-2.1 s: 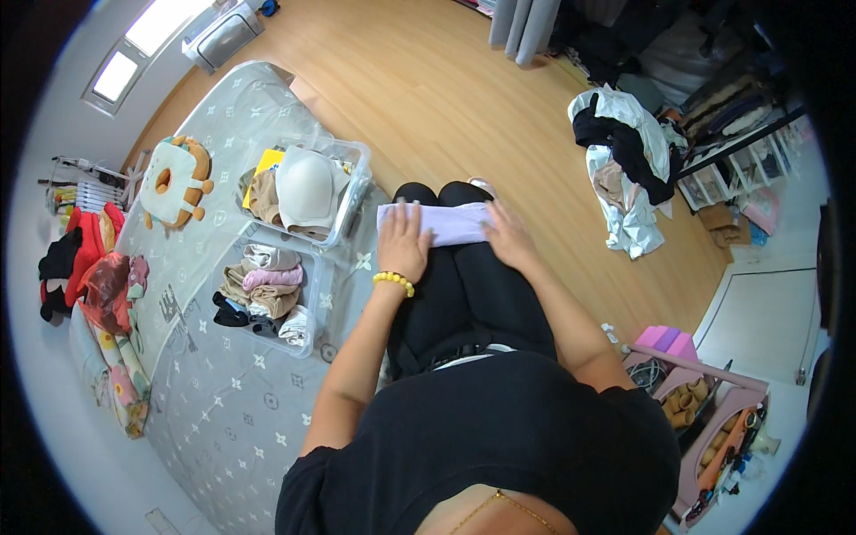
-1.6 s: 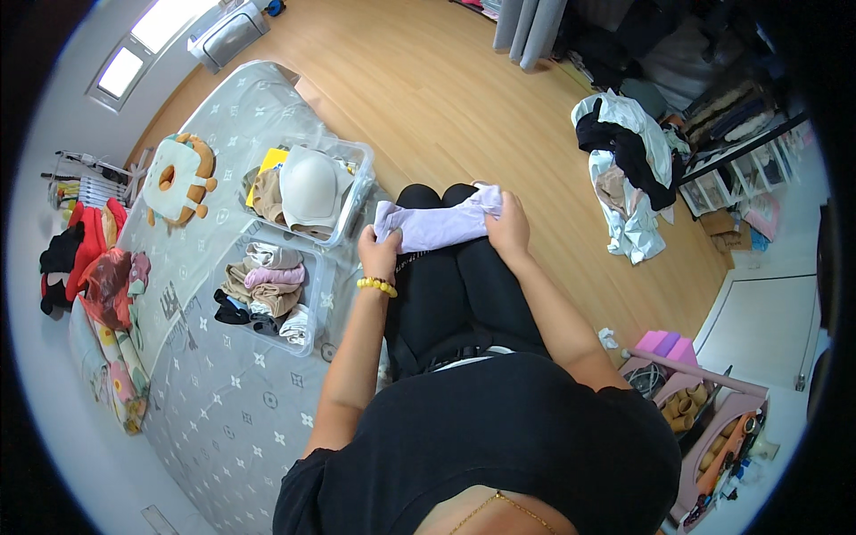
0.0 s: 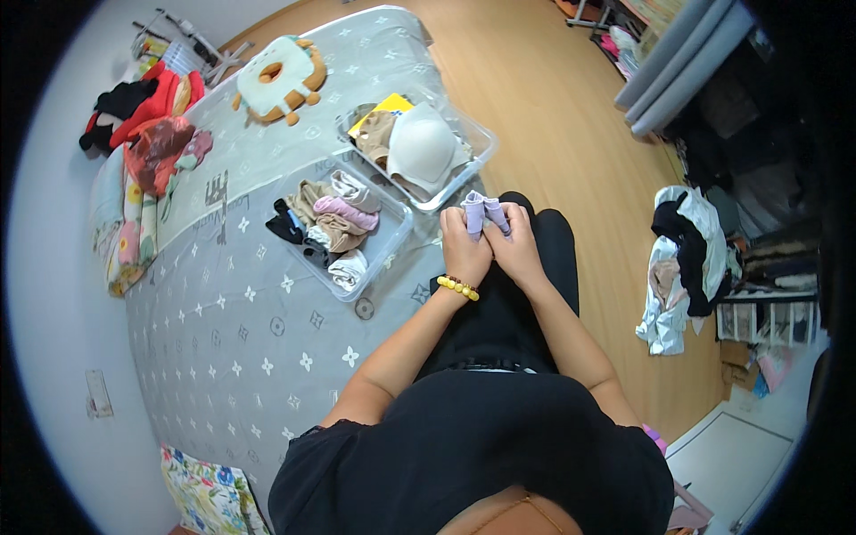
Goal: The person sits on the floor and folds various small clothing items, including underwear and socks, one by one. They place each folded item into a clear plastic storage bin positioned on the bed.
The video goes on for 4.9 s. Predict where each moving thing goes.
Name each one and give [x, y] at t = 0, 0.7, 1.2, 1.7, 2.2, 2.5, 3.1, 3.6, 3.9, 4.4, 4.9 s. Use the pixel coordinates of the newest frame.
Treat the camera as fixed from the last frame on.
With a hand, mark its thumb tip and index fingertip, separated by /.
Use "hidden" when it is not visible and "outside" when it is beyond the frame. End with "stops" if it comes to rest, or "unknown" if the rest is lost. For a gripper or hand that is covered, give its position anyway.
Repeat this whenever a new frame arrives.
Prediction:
lilac underwear: [483, 213] [347, 250] [357, 259] [363, 232] [300, 230] stops
small clear plastic bin: [340, 230] [340, 230] [340, 230] [340, 230] [337, 221] [339, 226] [296, 214] stops
off-white smooth bra: [424, 148] [424, 148] [424, 148] [421, 135] [458, 114] [492, 107] [421, 199] [399, 259] [403, 260] [403, 260] hidden
white bra: hidden hidden hidden hidden [413, 140] [413, 140] [413, 140] [413, 140] [421, 138] [445, 114] [382, 236]
left hand: [484, 224]/[468, 219] [335, 260]/[335, 254] [349, 268]/[347, 261] [360, 239]/[353, 228] [392, 215]/[387, 206] [408, 242]/[397, 221] [323, 244]/[323, 231] [416, 282]/[399, 252] [425, 283]/[407, 251] [407, 263]/[390, 238] [378, 280]/[377, 259]
right hand: [485, 224]/[494, 214] [366, 243]/[360, 235] [372, 254]/[378, 247] [415, 188]/[400, 143] [470, 125]/[464, 104] [500, 110]/[506, 94] [439, 206]/[421, 180] [410, 206]/[402, 198] [416, 166]/[410, 139] [463, 115]/[454, 96] [394, 246]/[381, 236]

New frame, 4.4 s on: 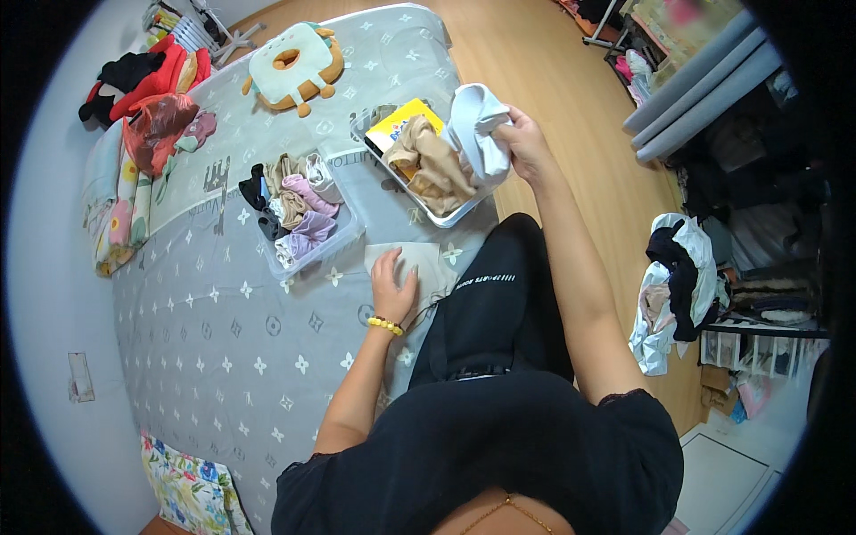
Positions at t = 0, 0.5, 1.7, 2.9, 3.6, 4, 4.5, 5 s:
white bra: [479, 131] [399, 249] [404, 348] [404, 348] [404, 348] [404, 348] hidden hidden
tan bra: [431, 166] [431, 166] [424, 221] [425, 263] stops
yellow stocking package: [405, 127] [405, 127] [418, 147] [528, 149] [542, 154] [539, 149] [532, 142] [529, 131]
grey-green lace bra: hidden [372, 118] [372, 118] [372, 118] [408, 109] [364, 238] [369, 242] [374, 247]
cream padded bra: hidden hidden hidden [461, 163] [422, 163] [404, 234] [406, 315] [406, 315]
left hand: [415, 273]/[399, 246] [385, 289]/[384, 267] [423, 286]/[417, 260] [458, 193]/[440, 150] [413, 145]/[412, 125] [368, 290]/[360, 253] [436, 176]/[425, 168] [404, 144]/[400, 143]
right hand: [491, 131]/[483, 110] [410, 260]/[396, 247] [434, 171]/[457, 135] [550, 168]/[551, 164] [560, 177]/[562, 173] [557, 173]/[559, 168] [549, 167]/[552, 164] [547, 156]/[549, 151]

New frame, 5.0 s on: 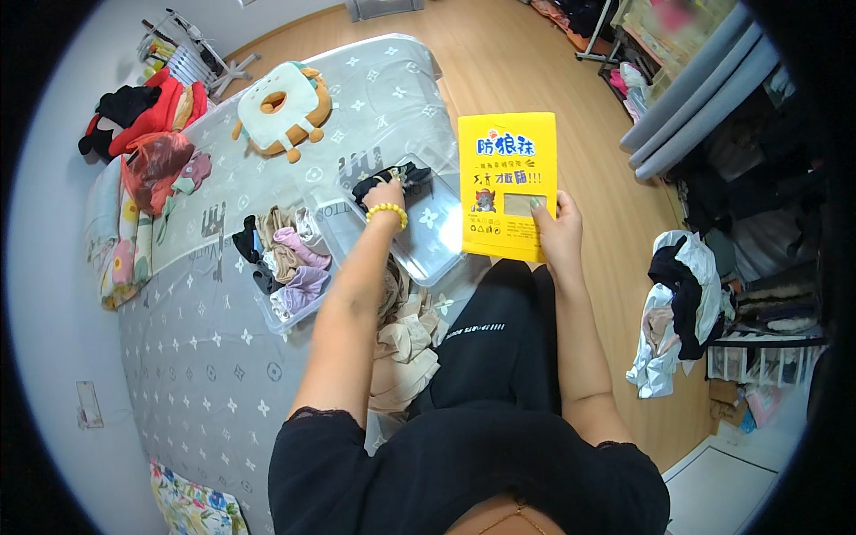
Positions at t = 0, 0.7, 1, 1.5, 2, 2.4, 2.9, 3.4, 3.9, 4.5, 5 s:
yellow stocking package: [508, 186] [413, 225] [380, 235] stops
grey-green lace bra: [393, 288] [393, 288] [393, 288] [393, 288] [393, 288] [393, 288] [393, 288] [393, 288] [393, 288] [379, 287] [347, 290]
black and gold bra: [391, 182] [302, 222] [372, 250] [423, 266] [442, 259] [445, 223] [445, 232] [430, 249] [406, 232] [422, 229] [425, 213]
left hand: [392, 188]/[389, 187] [305, 250]/[299, 229] [358, 283]/[355, 263] [408, 285]/[388, 260] [449, 294]/[406, 260] [423, 283]/[401, 251] [429, 295]/[426, 277] [422, 282]/[402, 262] [419, 302]/[413, 283] [354, 298]/[352, 282] [331, 300]/[331, 295]
right hand: [534, 201]/[536, 195] [437, 206]/[441, 194] [414, 232]/[401, 224] [452, 279]/[445, 255] [465, 289]/[460, 266] [459, 236]/[451, 205] [430, 215]/[427, 207] [391, 246]/[408, 228] [410, 247]/[410, 231] [416, 235]/[425, 208] [383, 281]/[381, 250]

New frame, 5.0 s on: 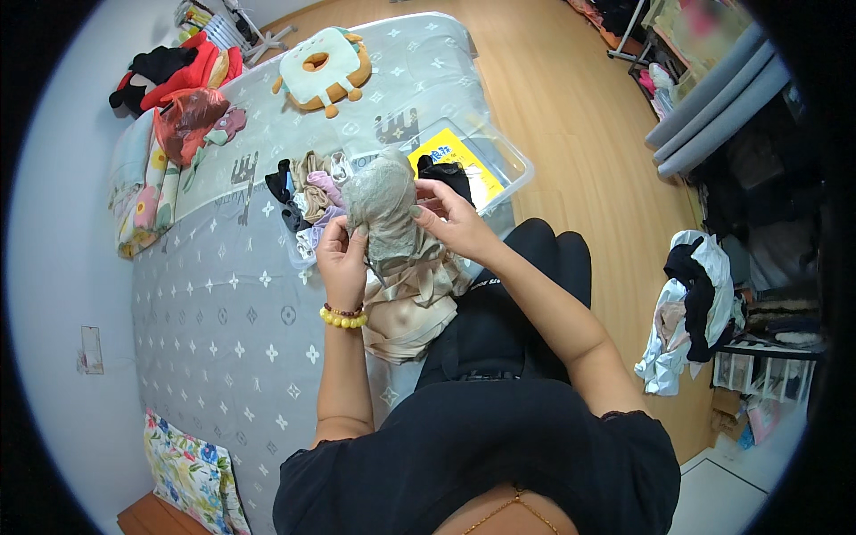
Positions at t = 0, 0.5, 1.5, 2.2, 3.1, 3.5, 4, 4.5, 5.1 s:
grey-green lace bra: [384, 207] [446, 209] [536, 277] [540, 268] [537, 288] [533, 293] stops
left hand: [363, 226]/[364, 222] [390, 221]/[396, 206] [470, 255]/[470, 250] [468, 333]/[453, 339] [390, 248]/[408, 250] [389, 257]/[415, 252] [498, 262]/[505, 256] [498, 265]/[487, 251] [504, 269]/[505, 268]
right hand: [416, 210]/[416, 186] [475, 202]/[479, 171] [615, 270]/[605, 257] [578, 285]/[590, 271] [640, 286]/[634, 290] [602, 297]/[598, 297] [556, 326]/[556, 317] [577, 308]/[589, 306] [570, 293]/[570, 285]

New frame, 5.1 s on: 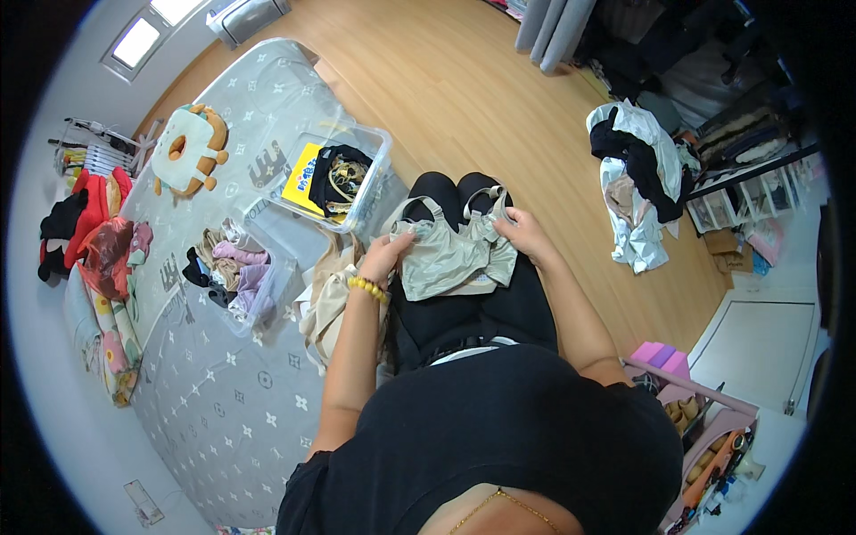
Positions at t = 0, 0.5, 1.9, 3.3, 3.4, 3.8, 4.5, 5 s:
grey-green lace bra: [453, 254] [440, 245] [363, 222] [334, 187] [344, 183] stops
cream padded bra: [326, 313] [326, 313] [326, 313] [326, 313] [326, 313] [337, 327] [371, 255] [426, 232]
left hand: [413, 240]/[416, 238] [425, 230]/[438, 224] [313, 208]/[317, 204] [289, 241]/[293, 220] [296, 262]/[296, 246] [342, 315]/[327, 301] [345, 234]/[358, 232] [399, 198]/[421, 197]
right hand: [493, 228]/[491, 220] [448, 255]/[449, 235] [379, 220]/[356, 183] [356, 193]/[340, 174] [353, 188]/[340, 171] [358, 294]/[347, 277] [442, 146]/[436, 145] [436, 237]/[443, 210]

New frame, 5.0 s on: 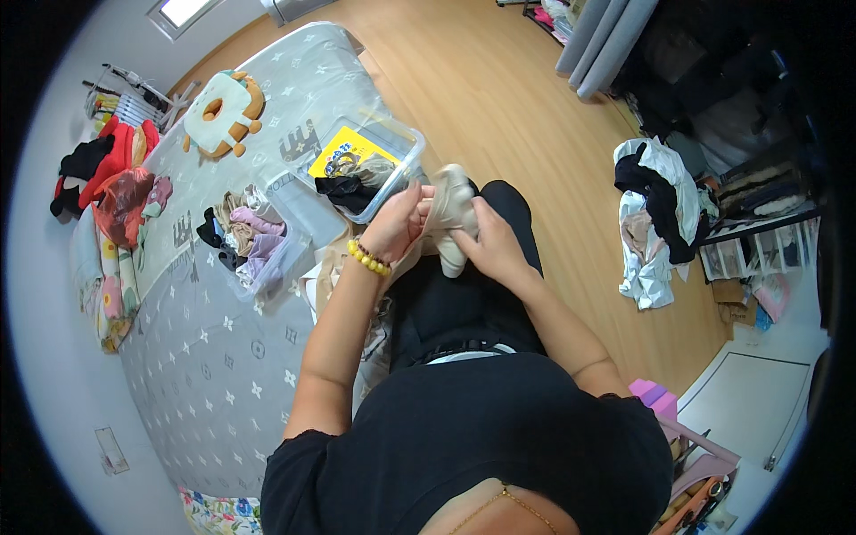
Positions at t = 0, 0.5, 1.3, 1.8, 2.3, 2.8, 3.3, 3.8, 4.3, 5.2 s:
cream padded bra: [448, 221] [475, 234] [492, 230] [487, 246] [486, 257] [533, 180] [521, 165] [533, 143] [529, 127] [411, 164]
left hand: [425, 189]/[446, 193] [442, 239]/[457, 231] [459, 297]/[462, 255] [467, 223]/[456, 201] [474, 236]/[467, 226] [454, 167]/[448, 153] [487, 168]/[490, 148] [469, 163]/[459, 133] [506, 201]/[512, 184] [439, 177]/[436, 156]
right hand: [455, 233]/[465, 208] [533, 167]/[531, 142] [503, 276]/[507, 268] [518, 197]/[506, 180] [506, 217]/[493, 206] [530, 161]/[536, 151] [487, 186]/[508, 138] [531, 135]/[529, 113] [534, 108]/[537, 84] [490, 199]/[471, 161]

